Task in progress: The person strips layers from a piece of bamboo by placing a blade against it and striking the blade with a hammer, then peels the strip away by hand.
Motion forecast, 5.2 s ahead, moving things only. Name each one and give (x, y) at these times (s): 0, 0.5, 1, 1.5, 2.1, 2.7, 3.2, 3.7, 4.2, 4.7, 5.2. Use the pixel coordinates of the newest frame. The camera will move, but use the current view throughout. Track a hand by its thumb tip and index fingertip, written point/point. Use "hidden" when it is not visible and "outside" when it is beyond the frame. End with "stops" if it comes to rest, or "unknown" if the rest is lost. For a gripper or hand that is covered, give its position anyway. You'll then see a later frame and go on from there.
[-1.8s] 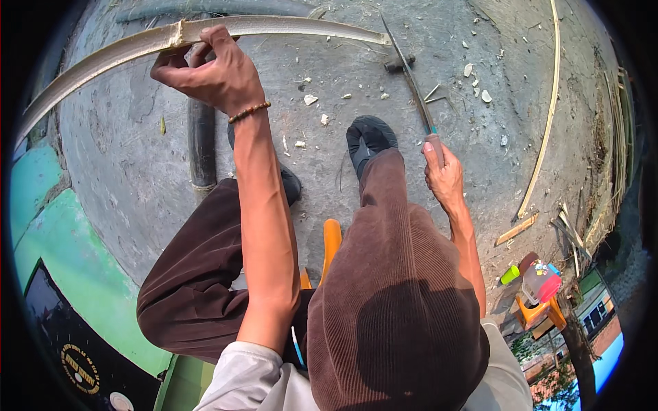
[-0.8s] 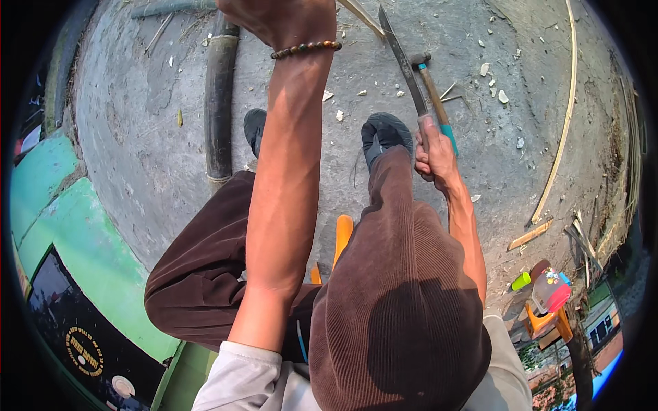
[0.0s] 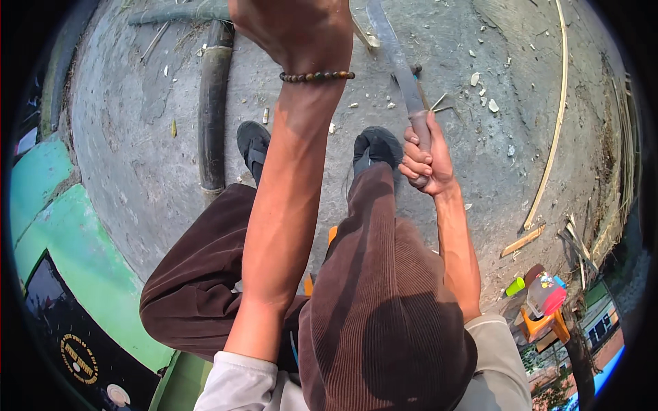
machete with wooden handle: (408, 87) (418, 75) (407, 95) (407, 111) (407, 111) (407, 111) (407, 111) (403, 99) (460, 133) (493, 93) (541, 32)
wide flat bamboo strip: (360, 33) (363, 24) outside outside hidden outside hidden hidden hidden hidden hidden
right hand: (435, 104)/(417, 134) (421, 121)/(411, 142) (422, 142)/(427, 148) (476, 134)/(479, 121) outside outside outside (406, 133)/(425, 112) (453, 175)/(462, 145) (509, 164)/(464, 108) (517, 150)/(490, 72)

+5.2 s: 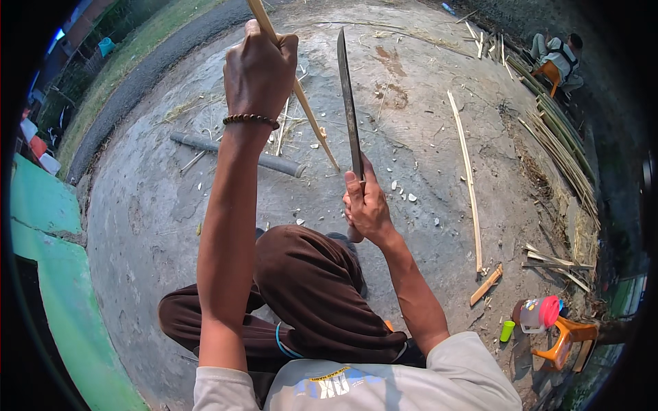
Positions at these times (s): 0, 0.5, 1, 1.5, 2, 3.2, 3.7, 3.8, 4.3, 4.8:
machete with wooden handle: (354, 139) (341, 174) (346, 173) (376, 230) (384, 269) stops
wide flat bamboo strip: (288, 67) (287, 68) (277, 74) (227, 84) (328, 94) (431, 203) stops
narrow pale bamboo strip: (470, 180) (470, 180) (470, 180) (470, 180) (470, 180) (469, 173) (481, 185) (473, 192) (432, 179) (432, 179)
left hand: (288, 34)/(268, 37) (288, 32)/(270, 37) (276, 34)/(260, 46) (186, 44)/(185, 59) (265, 10)/(262, 34) (222, 250)/(213, 256) (255, 237)/(249, 238) (258, 240)/(252, 241) (286, 260)/(276, 259) (291, 269)/(285, 262)
right hand: (350, 172)/(347, 161) (347, 182)/(335, 181) (342, 176)/(336, 175) (382, 255)/(390, 246) (425, 208)/(445, 187) (467, 244)/(484, 234) (462, 251)/(471, 248) (457, 264)/(464, 263) (398, 220)/(396, 222) (302, 164)/(313, 160)

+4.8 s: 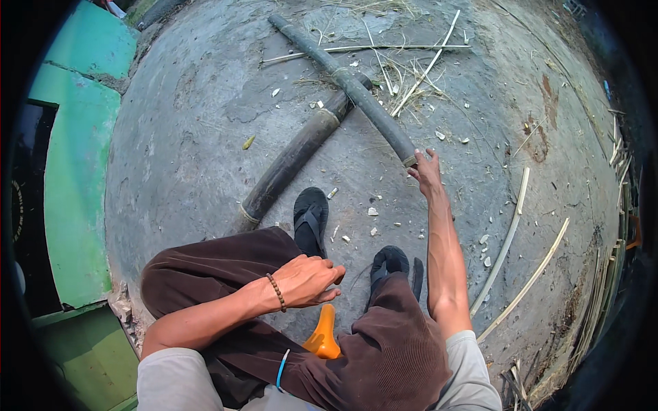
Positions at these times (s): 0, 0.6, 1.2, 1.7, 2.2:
green split bamboo pole: (347, 84) (352, 134) (381, 165) (376, 150) (400, 33)
left hand: (338, 290)/(334, 276) (332, 275)/(328, 261) (363, 160)/(357, 165) (372, 144)/(374, 148) outside
right hand: (415, 147)/(425, 148) (416, 247)/(416, 241) (443, 287)/(441, 283) (435, 281)/(441, 276) (556, 141)/(558, 120)

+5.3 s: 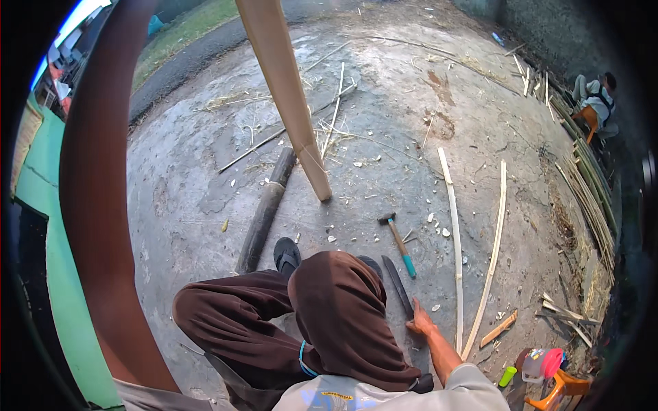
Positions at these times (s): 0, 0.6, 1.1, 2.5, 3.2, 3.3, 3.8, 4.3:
machete with wooden handle: (403, 297) (517, 156) hidden hidden hidden hidden hidden hidden
green split bamboo pole: (283, 77) (286, 15) (267, 21) (251, 45) (261, 34) (259, 36) (264, 32) (235, 56)
right hand: (406, 322)/(416, 295) (524, 179)/(520, 148) unknown

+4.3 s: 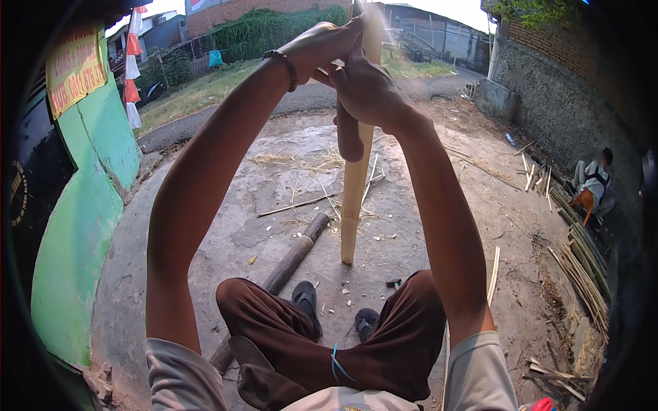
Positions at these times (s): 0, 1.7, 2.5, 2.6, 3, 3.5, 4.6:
machete with wooden handle: (355, 57) (345, 255) (325, 234) (312, 212) (319, 78) (372, 42) (377, 42)
green split bamboo pole: (363, 139) (364, 186) (373, 176) (374, 175) (394, 137) (390, 181) (375, 177)
left hand: (374, 13)/(364, 47) (325, 219)/(323, 218) (281, 230)/(283, 221) (271, 217)/(265, 213) (297, 115)/(294, 125) (329, 38)/(329, 45) (340, 40)/(334, 39)
right hand: (335, 69)/(355, 44) (386, 126)/(387, 124) unknown

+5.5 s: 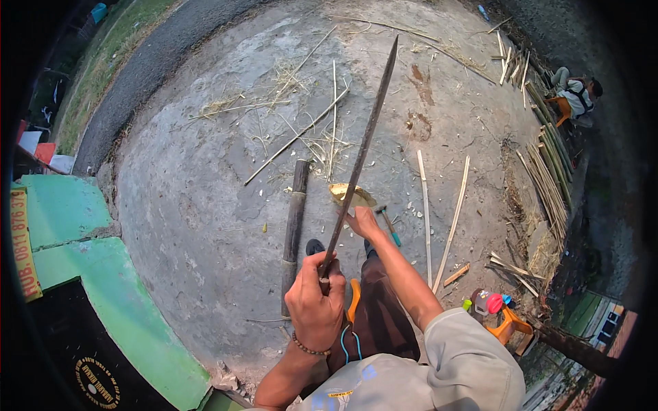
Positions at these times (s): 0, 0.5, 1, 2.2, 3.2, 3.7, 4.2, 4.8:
machete with wooden handle: (358, 170) (149, 208) hidden (444, 235) (436, 243) (419, 229) (422, 233) (425, 240)
green split bamboo pole: (351, 194) (257, 204) (272, 207) (415, 245) (396, 242) (391, 236) (392, 246) (392, 252)
hammer with teal grip: (390, 225) (390, 225) (383, 221) (463, 210) (438, 189) (437, 189) (462, 222) (510, 226)
left hand: (331, 266)/(325, 256) (171, 274)/(180, 282) (243, 257)/(264, 280) (415, 294)/(406, 292) (425, 288)/(404, 271) (403, 270)/(385, 262) (408, 276)/(390, 269) (413, 283)/(395, 278)
right hand: (341, 207)/(347, 185) (393, 247)/(394, 248) (386, 228)/(388, 224) (444, 231)/(449, 218) (416, 210)/(431, 200) (439, 199)/(432, 201) (480, 269)/(473, 251) (505, 279)/(504, 275)

